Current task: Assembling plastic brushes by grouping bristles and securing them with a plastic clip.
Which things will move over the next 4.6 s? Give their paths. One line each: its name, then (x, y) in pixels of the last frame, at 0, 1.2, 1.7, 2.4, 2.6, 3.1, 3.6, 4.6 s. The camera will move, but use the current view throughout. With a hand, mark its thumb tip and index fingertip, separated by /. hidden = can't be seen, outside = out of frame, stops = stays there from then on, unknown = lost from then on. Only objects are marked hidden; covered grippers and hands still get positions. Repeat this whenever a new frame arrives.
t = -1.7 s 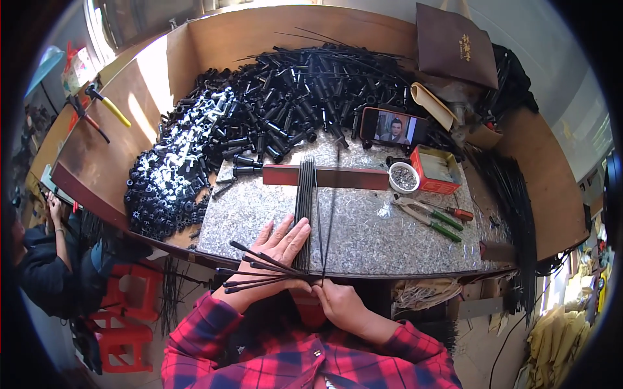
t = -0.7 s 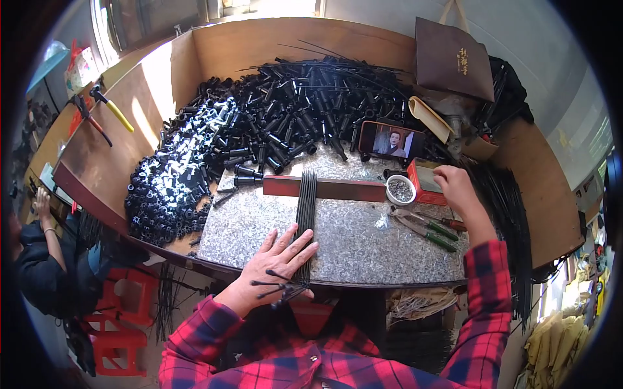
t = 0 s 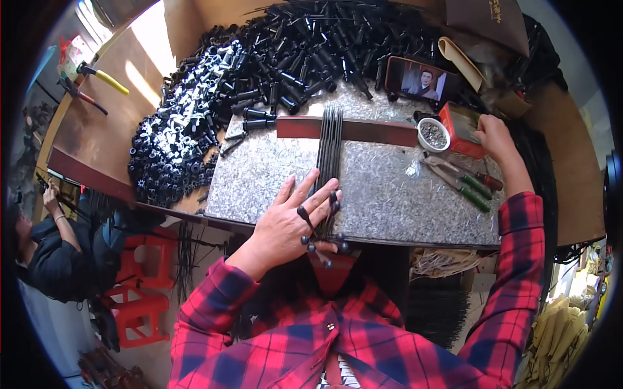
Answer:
right hand: (479, 134)/(483, 131) (373, 131)/(358, 120) (369, 129)/(352, 117) (368, 125)/(353, 117) (367, 125)/(353, 117) (355, 123)/(344, 112) (472, 137)/(471, 133) (376, 124)/(364, 114)

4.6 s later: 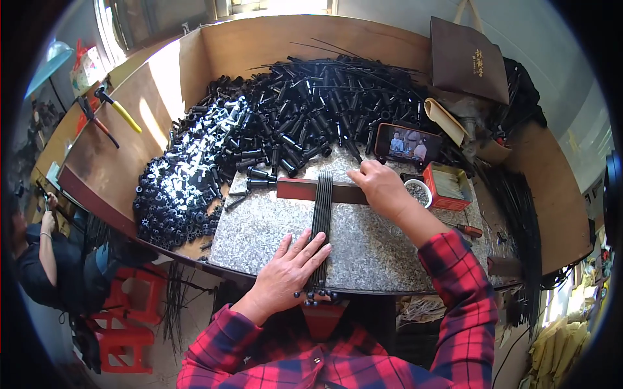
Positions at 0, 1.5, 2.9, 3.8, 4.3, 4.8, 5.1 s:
bundle of thin black rods: (320, 243) (317, 242) hidden (317, 246) (319, 241) (316, 277) (320, 286)
right hand: (365, 182)/(354, 173) (362, 183)/(356, 178) (350, 181)/(343, 175) (400, 161)/(392, 153) (450, 190)/(452, 185) (444, 180)/(447, 181) (410, 264)/(402, 258)

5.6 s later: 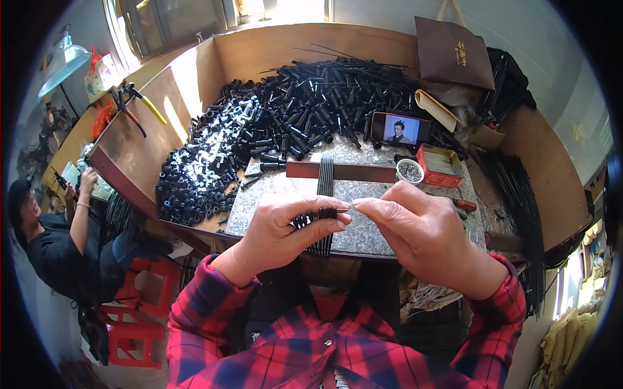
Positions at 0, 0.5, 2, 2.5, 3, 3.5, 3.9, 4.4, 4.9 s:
bundle of thin black rods: (322, 231) (322, 230) (326, 229) (357, 183) (329, 232) (354, 226) (391, 218) (348, 230) (349, 249)
thin metal wire: (346, 206) (359, 208) (313, 216) hidden hidden hidden hidden hidden hidden
left hand: (336, 226)/(345, 204) (336, 228)/(344, 205) (324, 277)/(334, 229) (355, 234)/(349, 221) (268, 200)/(279, 202) (297, 262)/(322, 257) (264, 256)/(276, 253) (350, 219)/(349, 171) (363, 307)/(371, 224)
right hand: (384, 219)/(365, 201) (388, 210)/(368, 190) (340, 223)/(339, 208) outside (318, 291)/(310, 273) (405, 194)/(385, 201) (352, 243)/(353, 252) (324, 267)/(323, 259) (335, 239)/(332, 247)

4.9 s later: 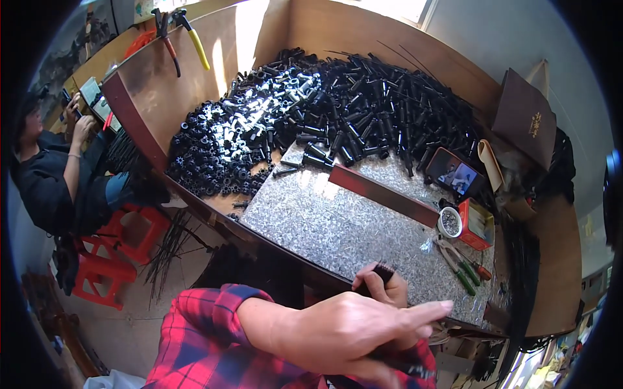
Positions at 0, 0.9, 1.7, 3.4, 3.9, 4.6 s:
bundle of thin black rods: (375, 287) (351, 308) (349, 309) hidden (346, 310) (347, 310)
thin metal wire: hidden hidden (372, 265) hidden (363, 252) (361, 252)
left hand: (395, 380)/(440, 306) (361, 259)/(367, 253) (289, 149)/(288, 148) (354, 234)/(365, 217) (354, 237)/(367, 222) (351, 259)/(362, 246)

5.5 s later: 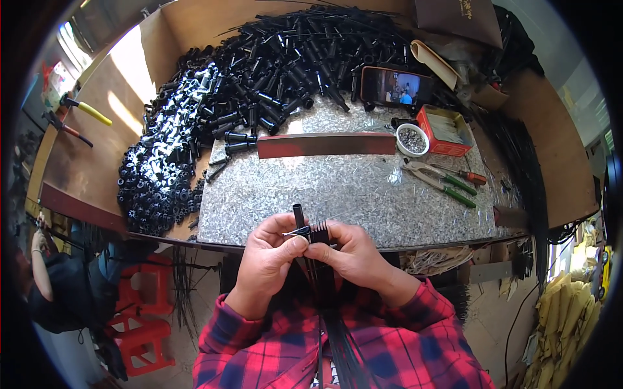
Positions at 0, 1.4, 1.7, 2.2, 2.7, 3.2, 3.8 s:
bundle of thin black rods: (325, 287) (324, 284) (325, 285) (321, 281) (303, 279) (308, 280) (300, 266)
thin metal wire: (302, 230) (301, 225) (302, 225) (309, 220) (303, 224) (306, 225) hidden
short narrow black plastic cap: (300, 219) (296, 215) (297, 217) (307, 212) (307, 215) (313, 215) (275, 221)
long flanged black plastic sleeve: hidden hidden hidden hidden hidden (330, 103) (350, 200)
left hand: (297, 240)/(301, 217) (285, 228)/(307, 215) (284, 229)/(309, 215) (293, 226)/(316, 212) (295, 229)/(322, 210) (298, 231)/(329, 213) (279, 234)/(302, 231)
right hand: (308, 250)/(306, 243) (303, 245)/(305, 251) (307, 243)/(306, 248) (313, 240)/(312, 238) (369, 153)/(365, 150) (337, 108)/(324, 99) (347, 194)/(345, 180)

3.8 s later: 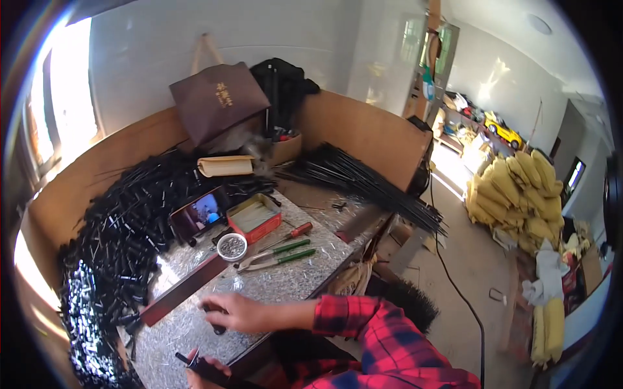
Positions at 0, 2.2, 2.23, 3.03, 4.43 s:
bundle of thin black rods: (222, 378) (239, 385) (238, 385) stops
short narrow black plastic cap: (183, 359) (197, 344) (197, 345) hidden hidden
long flanged black plastic sleeve: (215, 317) (203, 304) (200, 306) (182, 330) (188, 333)
left hand: (191, 366)/(205, 356) (194, 357)/(204, 335) (195, 357)/(205, 336) (198, 356)/(211, 336) (194, 355)/(210, 342)
right hand: (209, 316)/(203, 306) (201, 293)/(192, 283) (197, 293)/(188, 283) (180, 324)/(161, 310) (210, 354)/(195, 341)

